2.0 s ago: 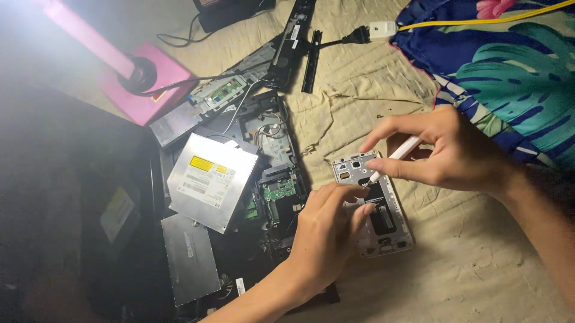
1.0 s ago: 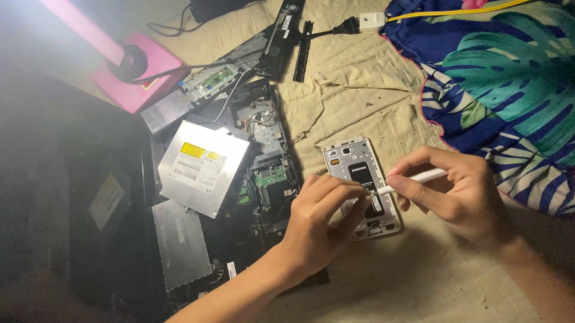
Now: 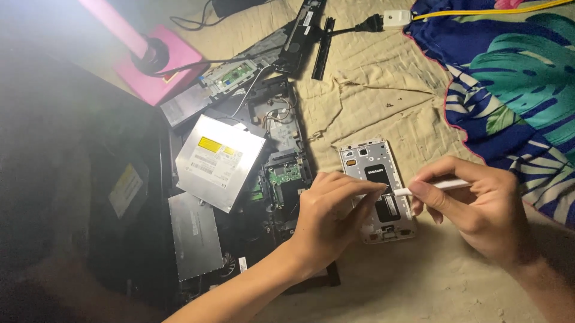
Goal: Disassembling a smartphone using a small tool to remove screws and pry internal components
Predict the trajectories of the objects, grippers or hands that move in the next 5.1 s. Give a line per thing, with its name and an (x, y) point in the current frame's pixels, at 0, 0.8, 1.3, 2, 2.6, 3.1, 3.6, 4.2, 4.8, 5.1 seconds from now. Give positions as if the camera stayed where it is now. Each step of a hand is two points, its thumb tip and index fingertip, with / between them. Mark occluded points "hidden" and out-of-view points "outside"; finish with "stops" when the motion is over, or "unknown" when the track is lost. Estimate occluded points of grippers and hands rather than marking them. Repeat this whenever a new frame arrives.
small white screwdriver: (429, 188) (428, 201) (427, 193) (431, 200) (429, 205) (432, 203) (435, 201) (437, 200) (439, 215) (439, 206)
left hand: (376, 195)/(381, 190) (370, 192)/(363, 205) (380, 198)/(380, 197) (376, 200)/(380, 199) (378, 204)/(379, 204) (381, 202)/(383, 202) (391, 208)/(388, 206) (402, 225)/(393, 199) (400, 234)/(398, 207) (377, 224)/(392, 202)
right hand: (413, 188)/(417, 191) (412, 202)/(410, 200) (419, 191)/(412, 187) (418, 201)/(415, 200) (413, 209)/(411, 202) (413, 206)/(416, 204) (412, 204)/(411, 203) (412, 201)/(409, 208) (434, 216)/(428, 205) (432, 210)/(415, 190)

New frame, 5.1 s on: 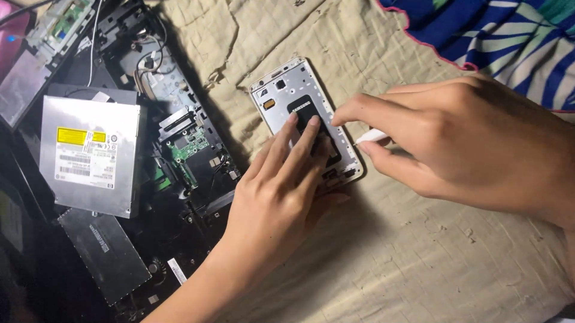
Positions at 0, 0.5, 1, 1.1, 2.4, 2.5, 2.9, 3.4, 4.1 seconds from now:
small white screwdriver: (377, 135) (372, 134) (372, 135) (367, 134) hidden hidden (360, 131) (371, 136) (368, 132)
left hand: (313, 174)/(326, 141) (324, 169)/(328, 141) (315, 164)/(328, 140) (315, 165)/(327, 141) (311, 168)/(325, 140) (314, 165)/(324, 139) stops
right hand: (370, 141)/(345, 120) (363, 139)/(338, 118) (359, 141)/(339, 121) (355, 142)/(341, 120) (356, 147)/(351, 135) (353, 140)/(346, 114) (352, 143)/(363, 138) (361, 143)/(379, 135) (365, 139)/(355, 135)

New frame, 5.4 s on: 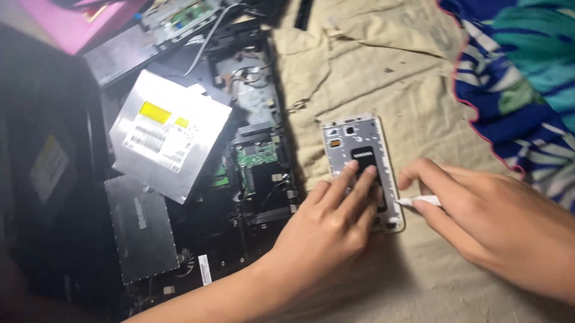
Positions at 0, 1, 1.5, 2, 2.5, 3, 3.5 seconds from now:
small white screwdriver: (428, 201) (454, 46) (439, 57) (434, 62) (436, 61) (478, 131) (429, 174)
left hand: (363, 212)/(376, 191) (368, 212)/(375, 195) (368, 209)/(379, 191) (367, 208)/(378, 190) (365, 209)/(377, 194) (375, 200)/(375, 178) (385, 208)/(373, 192)
right hand: (416, 208)/(408, 193) (438, 39)/(445, 38) (419, 58)/(424, 57) (412, 60)/(420, 61) (416, 55)/(422, 62) (483, 109)/(470, 144) (419, 151)/(427, 191)

